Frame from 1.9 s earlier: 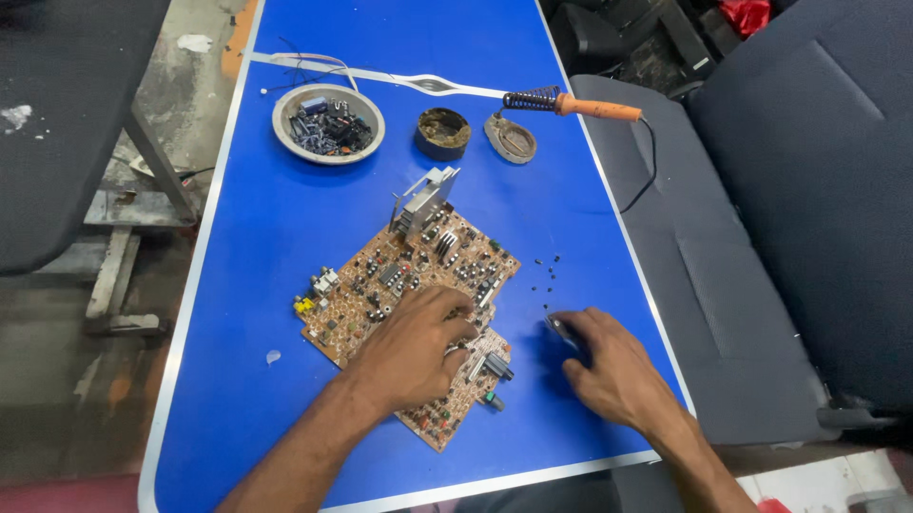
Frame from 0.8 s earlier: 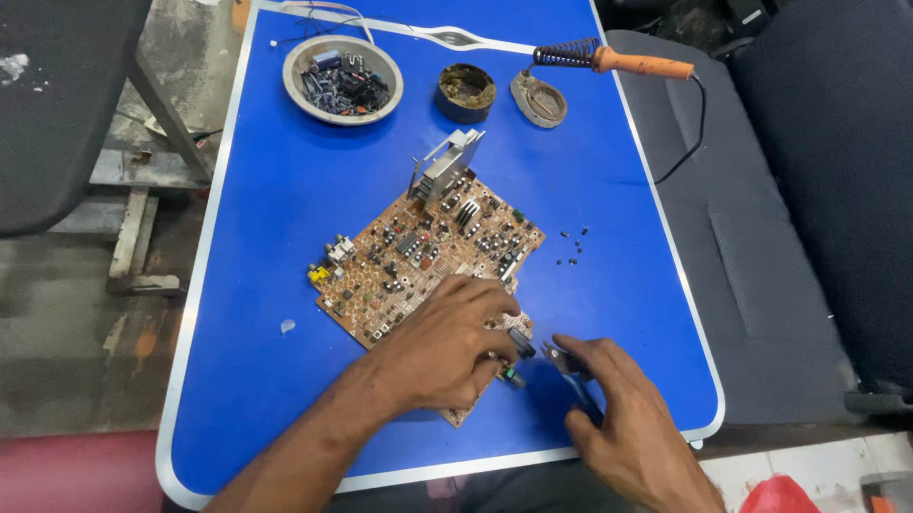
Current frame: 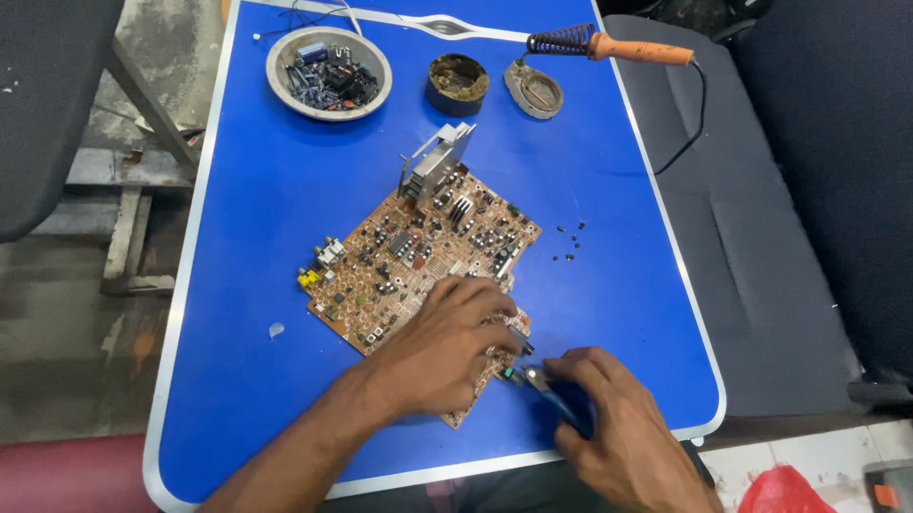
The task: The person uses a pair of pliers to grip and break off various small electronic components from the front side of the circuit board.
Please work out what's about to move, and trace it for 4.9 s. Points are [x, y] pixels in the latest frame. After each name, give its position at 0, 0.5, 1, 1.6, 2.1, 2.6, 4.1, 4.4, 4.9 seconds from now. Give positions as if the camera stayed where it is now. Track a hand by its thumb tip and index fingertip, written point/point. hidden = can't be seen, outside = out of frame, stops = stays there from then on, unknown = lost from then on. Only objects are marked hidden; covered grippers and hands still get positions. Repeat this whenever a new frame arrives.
blue-handled cutting pliers: [553, 395] [533, 373] [521, 368] [518, 368] [523, 364] [525, 373] [599, 367] stops
left hand: [484, 361]/[518, 354] [466, 356]/[515, 329] [468, 351]/[514, 326] [465, 350]/[514, 329] [464, 352]/[509, 323] [466, 343]/[512, 324] [515, 348]/[509, 351] [515, 354]/[518, 350] [557, 266]/[554, 265]
right hand: [568, 431]/[544, 367] [556, 401]/[520, 352] [543, 383]/[520, 349] [532, 373]/[527, 357] [546, 388]/[536, 369] [528, 398]/[531, 375] [590, 378]/[594, 338] [589, 379]/[598, 338] [587, 375]/[600, 333]

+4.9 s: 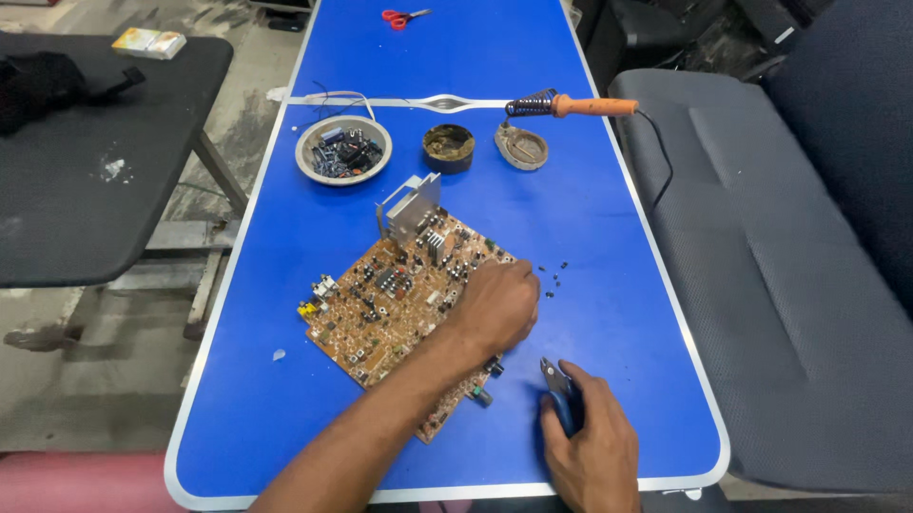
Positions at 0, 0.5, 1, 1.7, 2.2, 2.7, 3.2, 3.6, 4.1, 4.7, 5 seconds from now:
blue-handled cutting pliers: [562, 392] [562, 300] [537, 270] [530, 267] [522, 254] [559, 267] [587, 326] [537, 326] [548, 326] [525, 353] [523, 354]
left hand: [529, 301]/[526, 300] [456, 285]/[456, 269] [456, 290]/[457, 280] [455, 290]/[453, 284] [454, 289]/[453, 280] [451, 291]/[451, 289] [452, 296]/[452, 286] [414, 277]/[427, 265] [374, 265]/[390, 253] [446, 348]/[455, 340] [435, 332]/[444, 333]
right hand: [550, 403]/[562, 362] [560, 316]/[560, 276] [547, 288]/[529, 244] [539, 283]/[530, 247] [529, 262]/[542, 274] [569, 287]/[563, 264] [582, 348]/[577, 291] [538, 349]/[526, 294] [541, 355]/[550, 295] [513, 373]/[520, 325] [512, 374]/[513, 323]

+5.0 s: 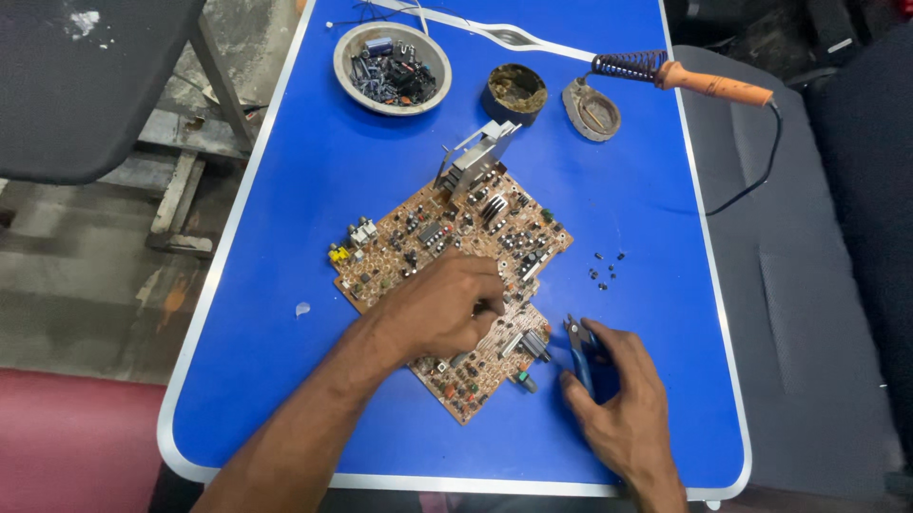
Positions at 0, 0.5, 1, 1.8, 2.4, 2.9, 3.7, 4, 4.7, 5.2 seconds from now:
blue-handled cutting pliers: [586, 356] [535, 349] [521, 335] [525, 344] [512, 328] [565, 344] [640, 379] [621, 380] [541, 336] [532, 338]
left hand: [491, 315]/[497, 317] [481, 306]/[508, 304] [468, 307]/[506, 299] [462, 306]/[509, 300] [470, 309]/[505, 298] [485, 312]/[507, 308] [582, 308]/[578, 301] [565, 286]/[577, 280] [498, 318]/[509, 313] [497, 318]/[512, 309]
right hand: [569, 375]/[580, 321] [540, 374]/[531, 311] [516, 356]/[515, 329] [519, 362]/[532, 340] [539, 348]/[530, 323] [565, 364]/[560, 302] [615, 386]/[631, 340] [598, 395]/[611, 342] [555, 364]/[545, 332] [545, 363]/[548, 330]

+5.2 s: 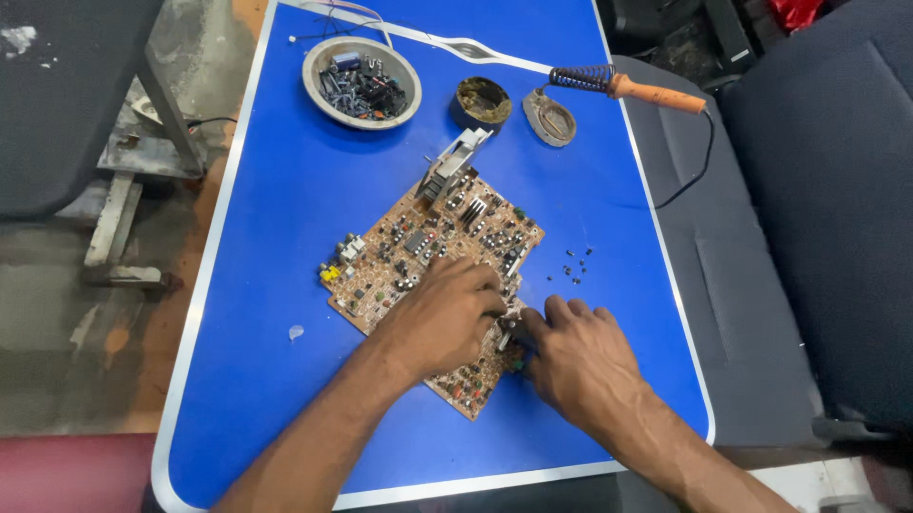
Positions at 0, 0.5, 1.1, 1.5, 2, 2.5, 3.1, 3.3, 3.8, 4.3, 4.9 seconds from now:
blue-handled cutting pliers: [521, 336] [527, 341] [582, 364] [589, 370] [590, 369] [607, 370] [540, 398] [528, 391] [508, 381] [505, 385] [558, 404]
left hand: [490, 320]/[502, 311] [493, 323]/[504, 313] [463, 338]/[487, 347] [483, 344]/[489, 349] [501, 350]/[488, 345] [570, 290]/[562, 273] [493, 382]/[493, 357] [496, 375]/[492, 354] [483, 369]/[493, 356] [486, 366]/[502, 355] [488, 389]/[505, 383]
right hand: [536, 359]/[535, 327] [539, 361]/[525, 307] [579, 384]/[573, 328] [583, 387]/[586, 333] [582, 384]/[588, 332] [594, 383]/[605, 333] [535, 421]/[538, 361] [528, 414]/[529, 350] [523, 404]/[524, 368] [508, 414]/[513, 353] [548, 413]/[543, 377]

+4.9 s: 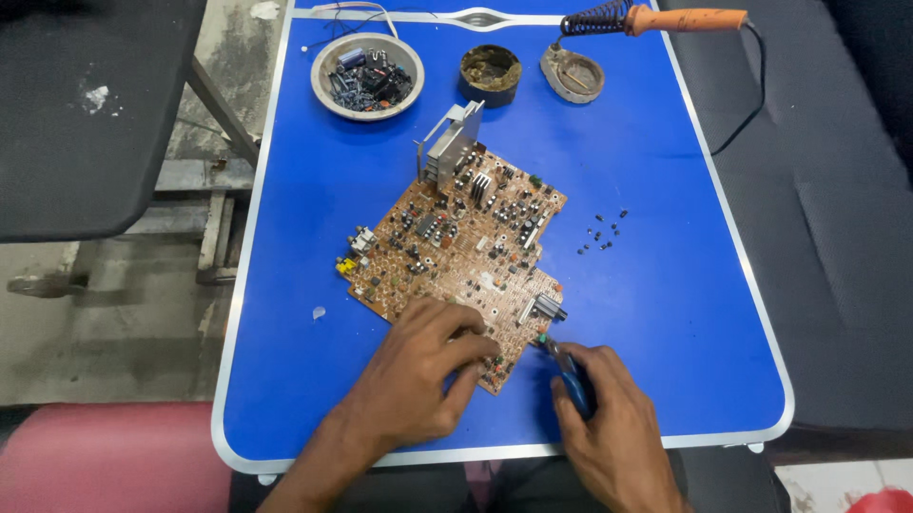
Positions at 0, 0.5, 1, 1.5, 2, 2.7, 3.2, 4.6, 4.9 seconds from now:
blue-handled cutting pliers: [571, 376] [514, 387] [557, 384] [558, 397] [541, 370] [535, 395] [536, 399] [533, 427] [547, 431]
left hand: [476, 362]/[494, 355] [471, 376]/[476, 360] [464, 371]/[473, 361] [475, 383]/[476, 369] [472, 377]/[479, 367] [473, 373]/[479, 364] [476, 376]/[480, 364] [472, 374]/[480, 364] [469, 374]/[477, 366]
right hand: [559, 386]/[555, 349] [522, 404]/[489, 363] [530, 382]/[522, 358] [553, 414]/[542, 354] [520, 386]/[528, 351] [544, 427]/[539, 352] [540, 423]/[535, 358] [540, 454]/[511, 384] [547, 455]/[516, 386]

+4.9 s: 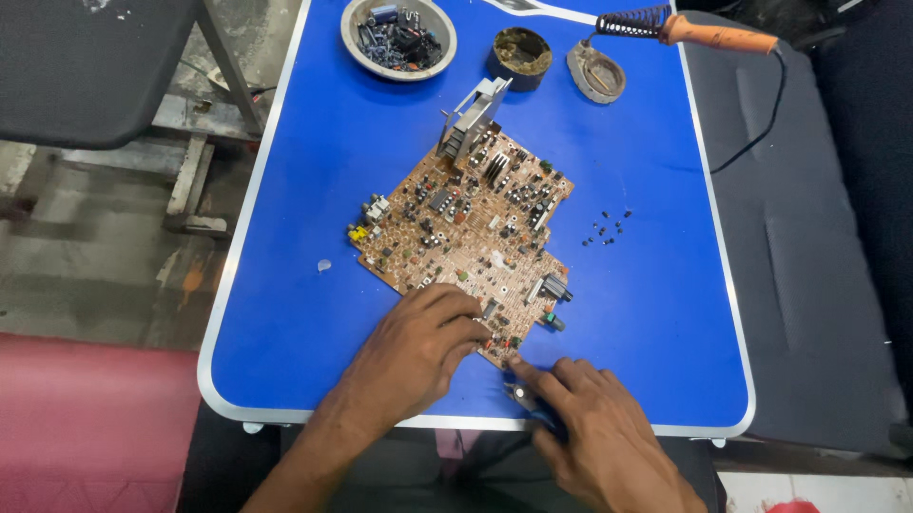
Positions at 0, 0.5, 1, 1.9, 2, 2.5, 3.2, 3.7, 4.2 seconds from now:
blue-handled cutting pliers: [538, 408] [529, 381] [522, 374] [515, 387] [516, 384] [507, 373] [617, 304] [592, 317] [596, 321]
left hand: [477, 341]/[487, 334] [476, 345]/[486, 336] [479, 343]/[487, 330] [480, 338]/[489, 333] [480, 338]/[487, 333] [482, 340]/[488, 334] [480, 344]/[486, 336] [501, 345]/[505, 342] [508, 369]/[498, 366]
right hand: [535, 431]/[513, 362] [533, 423]/[530, 349] [538, 409]/[528, 357] [511, 411]/[515, 346] [512, 408]/[516, 348] [518, 403]/[520, 339] [617, 323]/[622, 267] [586, 339]/[591, 277] [586, 339]/[600, 279]

